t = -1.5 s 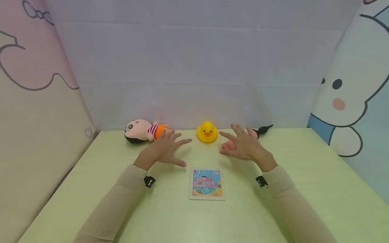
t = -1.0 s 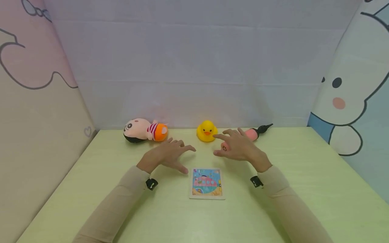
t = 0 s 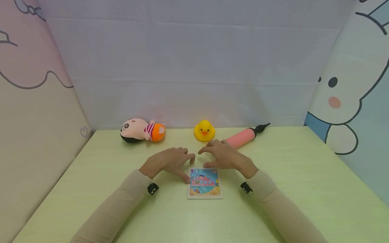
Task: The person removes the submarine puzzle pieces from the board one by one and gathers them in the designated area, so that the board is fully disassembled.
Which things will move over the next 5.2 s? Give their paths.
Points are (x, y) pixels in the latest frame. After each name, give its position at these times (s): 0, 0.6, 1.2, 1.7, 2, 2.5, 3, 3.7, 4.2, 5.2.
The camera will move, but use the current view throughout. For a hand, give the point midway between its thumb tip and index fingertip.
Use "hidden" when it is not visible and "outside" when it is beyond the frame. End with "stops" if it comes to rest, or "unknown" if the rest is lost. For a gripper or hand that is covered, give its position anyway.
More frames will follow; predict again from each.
blue and purple corner puzzle piece: (195, 172) (195, 172) (195, 172) (195, 173) (196, 173) (196, 172) (196, 171) (196, 172) (205, 172) (228, 173)
right hand: (201, 161) (197, 172) (194, 175) (194, 176) (194, 176) (194, 175) (194, 174) (192, 167) (203, 168) (224, 168)

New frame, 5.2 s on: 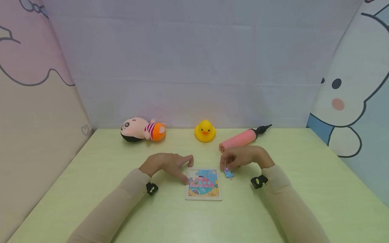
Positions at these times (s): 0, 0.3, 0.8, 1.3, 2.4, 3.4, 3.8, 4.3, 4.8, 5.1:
right hand: (225, 169) (227, 168) (225, 165) (226, 166) (219, 167) (203, 175) stops

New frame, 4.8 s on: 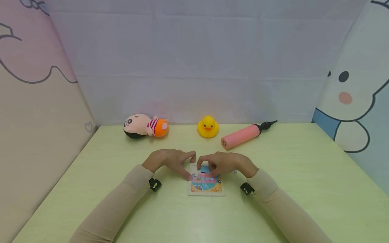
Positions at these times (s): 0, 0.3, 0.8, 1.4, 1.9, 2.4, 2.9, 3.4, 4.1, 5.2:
blue edge puzzle piece with dark spot: (205, 169) (205, 169) (206, 168) (206, 168) (206, 168) (208, 167) (217, 164) (226, 163) (237, 160) (247, 164)
right hand: (205, 173) (205, 173) (204, 173) (203, 172) (204, 170) (208, 168) (218, 165) (225, 164) (237, 160) (245, 165)

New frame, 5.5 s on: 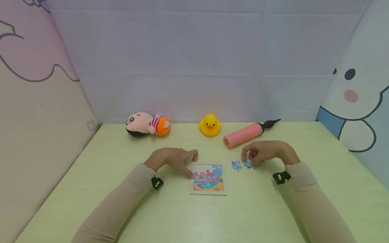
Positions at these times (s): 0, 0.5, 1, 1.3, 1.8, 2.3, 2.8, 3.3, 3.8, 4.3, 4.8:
right hand: (248, 164) (248, 164) (242, 162) (237, 161) (226, 166) (219, 171) (217, 175) (216, 175) (216, 173) (216, 169) (219, 167)

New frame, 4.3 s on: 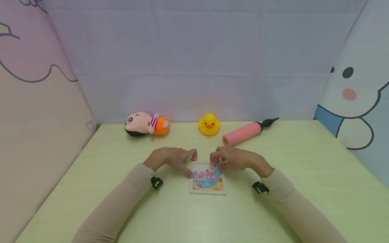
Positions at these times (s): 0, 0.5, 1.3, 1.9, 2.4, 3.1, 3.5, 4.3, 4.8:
light blue corner puzzle piece: (218, 168) (220, 167) (232, 161) (247, 157) (260, 159) (266, 165) stops
right hand: (215, 168) (218, 166) (231, 159) (243, 153) (256, 155) (261, 162) (261, 162) (258, 161) (248, 155)

